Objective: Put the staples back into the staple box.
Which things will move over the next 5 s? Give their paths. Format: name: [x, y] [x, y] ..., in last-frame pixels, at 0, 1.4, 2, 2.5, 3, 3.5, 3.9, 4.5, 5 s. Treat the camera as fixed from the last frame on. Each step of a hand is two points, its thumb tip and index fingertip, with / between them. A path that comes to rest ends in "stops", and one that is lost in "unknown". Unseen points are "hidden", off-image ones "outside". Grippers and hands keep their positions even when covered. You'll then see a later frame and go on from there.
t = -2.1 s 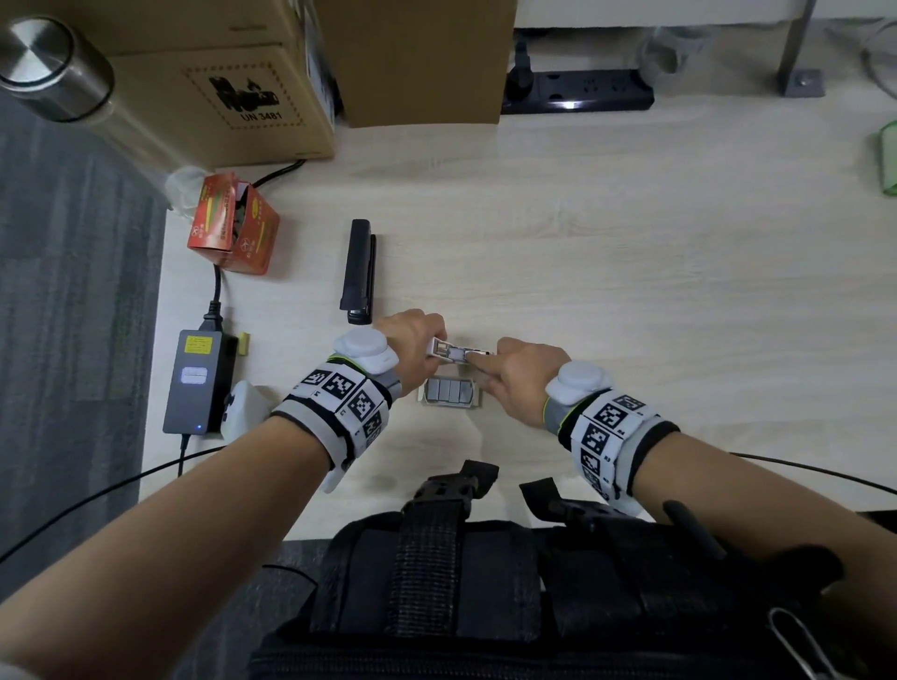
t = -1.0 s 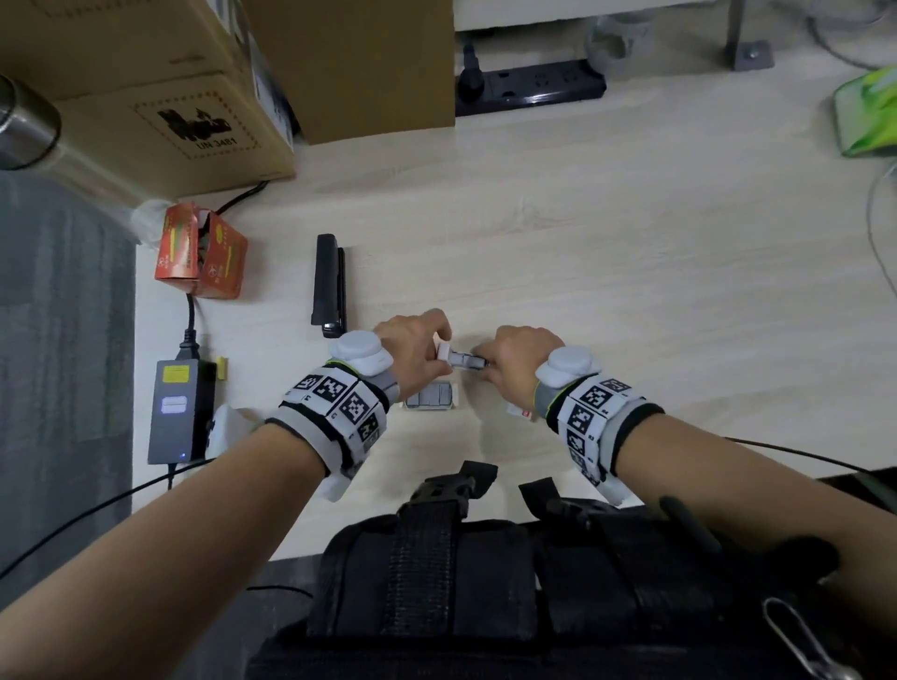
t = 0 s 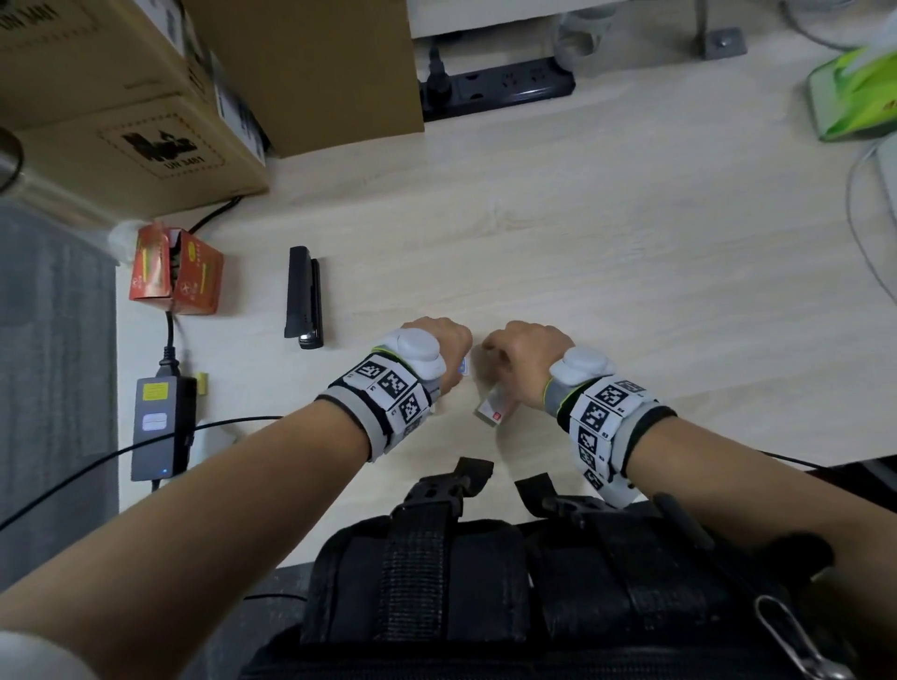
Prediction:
small blue staple box: [462, 367] [393, 283] stops
inner cardboard tray of staples: [410, 403] [410, 403] [407, 401] [419, 405] [417, 402] [415, 392] [414, 392] [414, 389] [424, 386]
white staple box with red logo: [495, 407] [495, 407] [485, 398] [467, 399] [469, 399] [464, 394] [463, 389] [458, 387] [453, 383]
left hand: [441, 364]/[443, 368] [403, 344]/[404, 314] [397, 417]/[397, 394] [411, 419]/[413, 395] [411, 413]/[416, 388] [405, 405]/[409, 378] [409, 407]/[414, 380] [413, 406]/[418, 378] [412, 399]/[415, 379]
right hand: [499, 366]/[486, 349] [493, 383]/[496, 362] [479, 418]/[481, 383] [453, 417]/[463, 389] [459, 416]/[458, 390] [460, 413]/[460, 381] [458, 406]/[458, 377] [452, 403]/[450, 371] [450, 395]/[445, 366]

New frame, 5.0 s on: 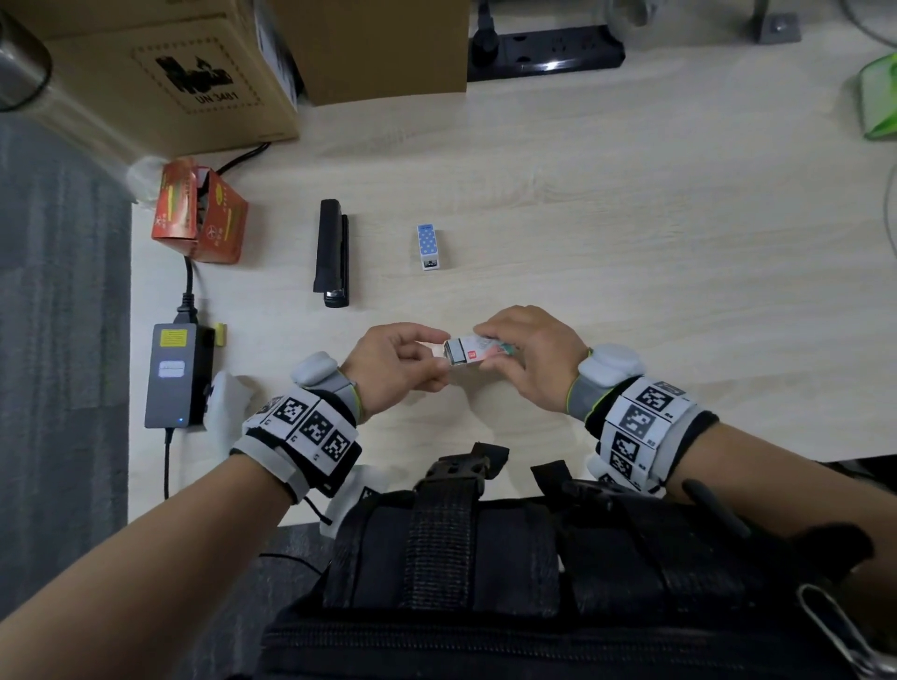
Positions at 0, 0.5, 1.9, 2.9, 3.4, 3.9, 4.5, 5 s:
white staple box with red logo: [485, 351] [479, 353] [472, 352] [467, 359] [470, 352] [437, 321] [456, 311] [460, 306]
left hand: [445, 363]/[449, 343] [444, 361]/[444, 351] [441, 356]/[441, 342] [437, 361]/[439, 349] [441, 344]/[444, 336] [450, 324]/[444, 320] [467, 316]/[448, 296] [472, 309]/[463, 290]
right hand: [483, 362]/[478, 333] [480, 366]/[474, 339] [470, 365]/[464, 338] [469, 370]/[461, 343] [473, 358]/[461, 340] [458, 340]/[468, 306] [483, 320]/[480, 304] [489, 304]/[489, 302]

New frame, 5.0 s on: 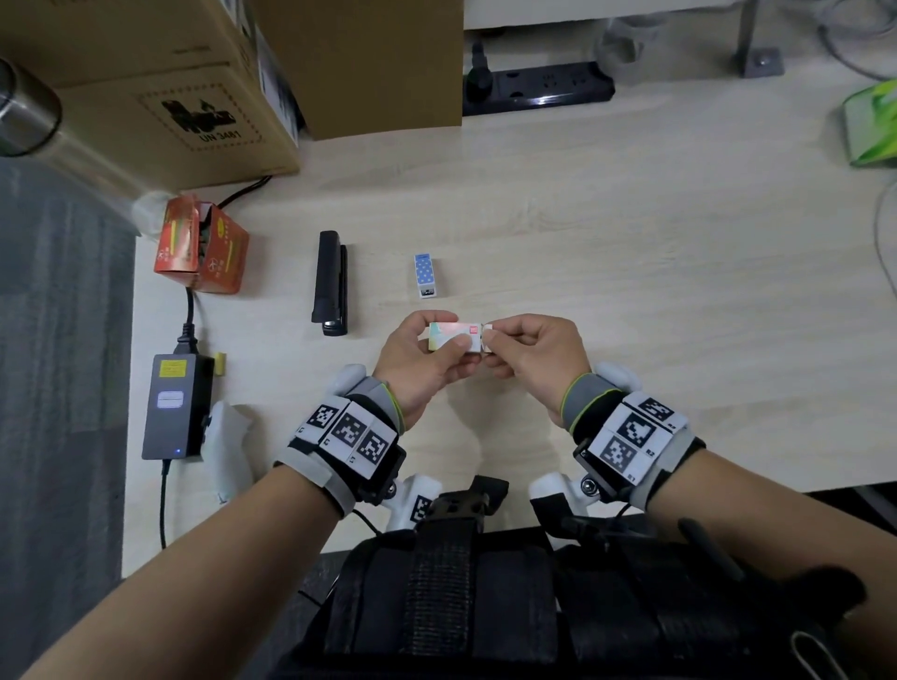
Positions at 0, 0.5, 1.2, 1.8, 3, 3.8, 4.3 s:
white staple box with red logo: [455, 336] [456, 332] [448, 314] [465, 326] [461, 325] [468, 346] [471, 346]
left hand: [468, 340]/[458, 321] [465, 334]/[455, 315] [448, 317]/[444, 303] [445, 326]/[457, 308] [460, 321]/[453, 320] [465, 336]/[432, 293] [503, 373]/[470, 325]
right hand: [485, 334]/[484, 333] [486, 325]/[486, 329] [482, 323]/[469, 303] [494, 326]/[492, 317] [492, 318]/[495, 322] [477, 365]/[471, 335] [481, 372]/[485, 355]

